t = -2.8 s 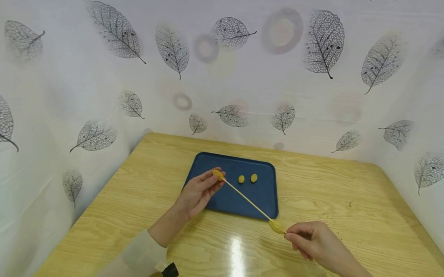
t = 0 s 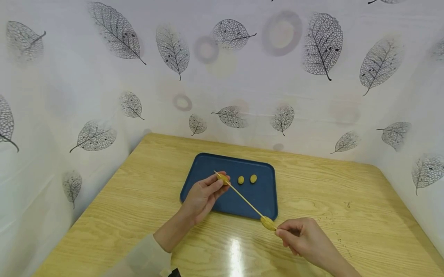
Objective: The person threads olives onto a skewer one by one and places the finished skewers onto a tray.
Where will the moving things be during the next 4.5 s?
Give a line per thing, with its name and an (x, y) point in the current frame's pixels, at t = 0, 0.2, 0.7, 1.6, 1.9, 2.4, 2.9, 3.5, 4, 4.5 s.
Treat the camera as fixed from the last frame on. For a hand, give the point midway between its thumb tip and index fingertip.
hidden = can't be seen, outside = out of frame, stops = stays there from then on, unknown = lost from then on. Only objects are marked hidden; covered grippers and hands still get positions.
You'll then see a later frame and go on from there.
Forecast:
wooden skewer with olive: (246, 200) (245, 200) (244, 199) (243, 198) (242, 197) (242, 196) (241, 194) (240, 194) (239, 193) (238, 191)
left hand: (223, 177) (224, 178) (224, 178) (226, 179) (228, 180) (230, 180) stops
right hand: (276, 237) (275, 236) (273, 236) (271, 234) (270, 233) (270, 232) (269, 232) (268, 231) (267, 230) (267, 226)

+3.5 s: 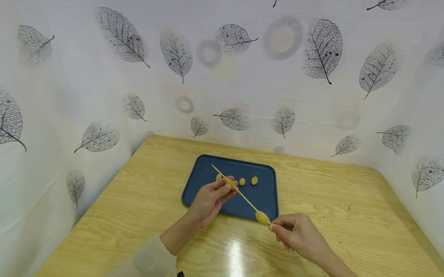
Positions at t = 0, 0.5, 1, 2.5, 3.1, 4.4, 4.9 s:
wooden skewer with olive: (241, 195) (241, 194) (239, 192) (237, 189) (237, 188) (235, 186) (234, 185)
right hand: (269, 232) (268, 230) (268, 227) (265, 222) (264, 220) (261, 218) (260, 218)

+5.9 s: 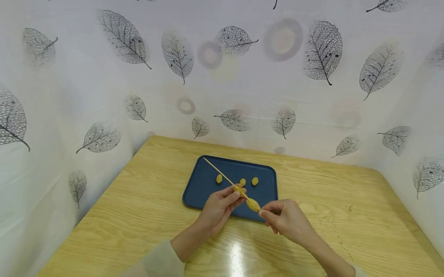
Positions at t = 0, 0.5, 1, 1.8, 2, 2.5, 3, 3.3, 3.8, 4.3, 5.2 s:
wooden skewer with olive: (232, 185) (232, 185) (232, 186) (230, 186) (231, 188) (243, 189) (253, 189) (256, 190) (256, 190) (257, 190) (253, 200)
yellow-green olive: (239, 190) (239, 191) (239, 193) (239, 194) (239, 195) (251, 197) (261, 197) (263, 197) (264, 198) (264, 198) (260, 207)
left hand: (242, 190) (242, 191) (242, 193) (241, 193) (239, 194) (217, 182) (214, 175) (218, 177) (220, 179) (221, 179) (218, 175)
right hand: (259, 217) (258, 217) (258, 219) (257, 218) (258, 218) (270, 219) (279, 222) (282, 223) (283, 222) (283, 222) (280, 230)

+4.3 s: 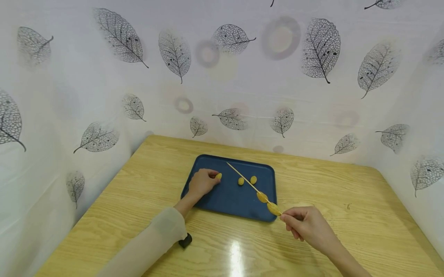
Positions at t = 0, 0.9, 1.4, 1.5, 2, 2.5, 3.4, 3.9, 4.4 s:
wooden skewer with olive: (255, 189) (251, 199) stops
yellow-green olive: (262, 197) (258, 206) stops
left hand: (220, 178) (216, 174) (213, 172) (213, 172) (215, 175) stops
right hand: (280, 221) (278, 229) stops

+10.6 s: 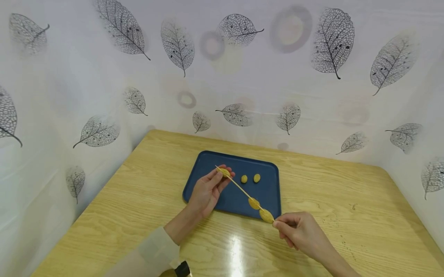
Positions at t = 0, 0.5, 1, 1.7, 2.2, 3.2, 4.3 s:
yellow-green olive: (225, 172) (226, 173) (227, 174) (227, 175) (228, 176) hidden (230, 180)

